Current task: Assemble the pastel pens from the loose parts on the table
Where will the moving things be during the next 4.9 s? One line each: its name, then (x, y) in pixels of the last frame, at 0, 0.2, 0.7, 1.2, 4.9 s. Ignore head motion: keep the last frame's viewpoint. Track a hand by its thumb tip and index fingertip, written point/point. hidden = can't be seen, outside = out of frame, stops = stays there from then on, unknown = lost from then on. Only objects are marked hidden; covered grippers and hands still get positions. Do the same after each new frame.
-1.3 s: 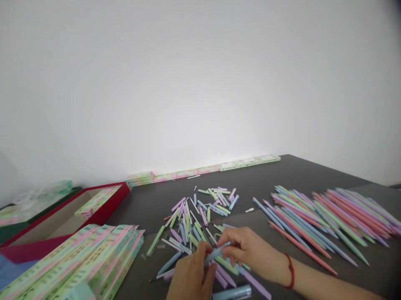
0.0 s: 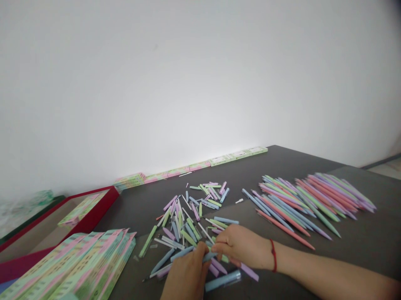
blue pen grip section: (212, 255) (213, 250) (213, 250) (212, 237) hidden
pen barrel with white refill: (203, 261) (203, 259) (204, 259) (201, 253) hidden
left hand: (207, 259)/(209, 262) (205, 258)/(208, 261) (207, 259)/(210, 261) (205, 249)/(209, 258) (200, 246)/(205, 265)
right hand: (213, 248)/(227, 262) (216, 255)/(218, 251) (216, 248)/(220, 253) (209, 235)/(207, 236) (194, 221)/(198, 220)

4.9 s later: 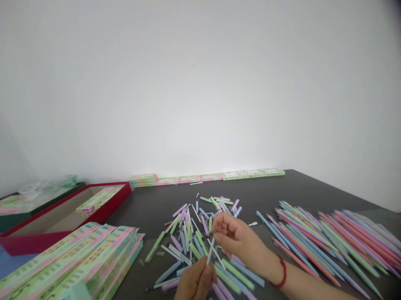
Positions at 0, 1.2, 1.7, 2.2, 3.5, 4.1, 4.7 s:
pen barrel with white refill: (210, 254) hidden hidden (210, 258) (214, 282) (216, 282) (221, 286)
blue pen grip section: (237, 213) (229, 210) (226, 212) (218, 239) (225, 282) (230, 283) (242, 293)
right hand: (213, 235)/(215, 234) (228, 208)/(231, 216) (223, 213)/(227, 219) (220, 244)/(221, 246) (229, 277)/(236, 294) (229, 284)/(235, 294) (259, 299)/outside

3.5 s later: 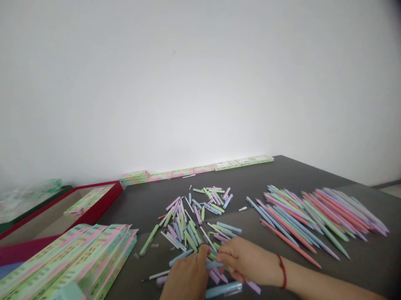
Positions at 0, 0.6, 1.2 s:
blue pen grip section: (216, 264) (220, 264) (229, 272)
left hand: (203, 270)/(209, 259) (201, 274)/(212, 254) (214, 260)/(214, 263)
right hand: (219, 260)/(226, 273) (219, 266)/(224, 274) (244, 275)/(250, 285)

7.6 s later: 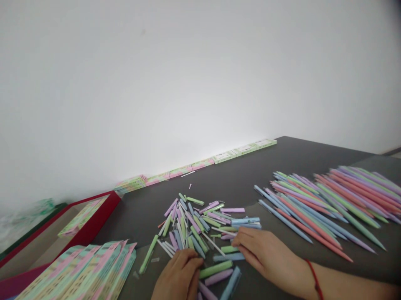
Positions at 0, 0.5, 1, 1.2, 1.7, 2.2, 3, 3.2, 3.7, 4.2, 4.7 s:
pile of loose pastel pen parts: (199, 231) (193, 233) (199, 234) (196, 236) (200, 239) (199, 234) (202, 233) (208, 240) (206, 234) stops
left hand: (196, 269)/(204, 262) (239, 289)/(223, 244) (200, 223)/(197, 209) (219, 235)/(209, 214) (163, 233)/(169, 225) (180, 238)/(184, 229) (189, 211)/(187, 202) (216, 227)/(206, 212) (168, 196)/(168, 192) (206, 175)/(204, 171) (210, 174)/(207, 169)
right hand: (241, 249)/(235, 254) (238, 245)/(234, 249) (239, 236)/(231, 239) (239, 238)/(232, 242) (239, 241)/(228, 237) (238, 240)/(227, 239) (238, 241)/(227, 240) (238, 240)/(228, 238) (235, 237)/(225, 235) (235, 241)/(221, 239) (241, 232)/(227, 229)

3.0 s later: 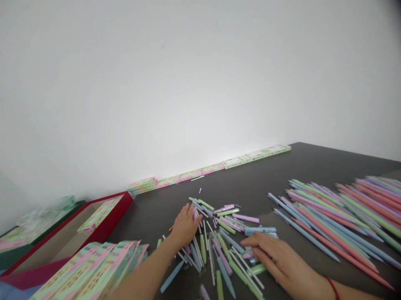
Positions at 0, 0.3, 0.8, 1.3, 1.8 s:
pile of loose pastel pen parts: (213, 240) (220, 248) (217, 241) stops
left hand: (200, 216)/(198, 206) (228, 235)/(217, 218) (179, 199)/(180, 196) (216, 180)/(214, 176) (220, 179)/(218, 174)
right hand: (254, 251)/(242, 250) (254, 250)/(242, 247) (251, 247)/(239, 244) (251, 251)/(235, 248) (257, 242)/(243, 238)

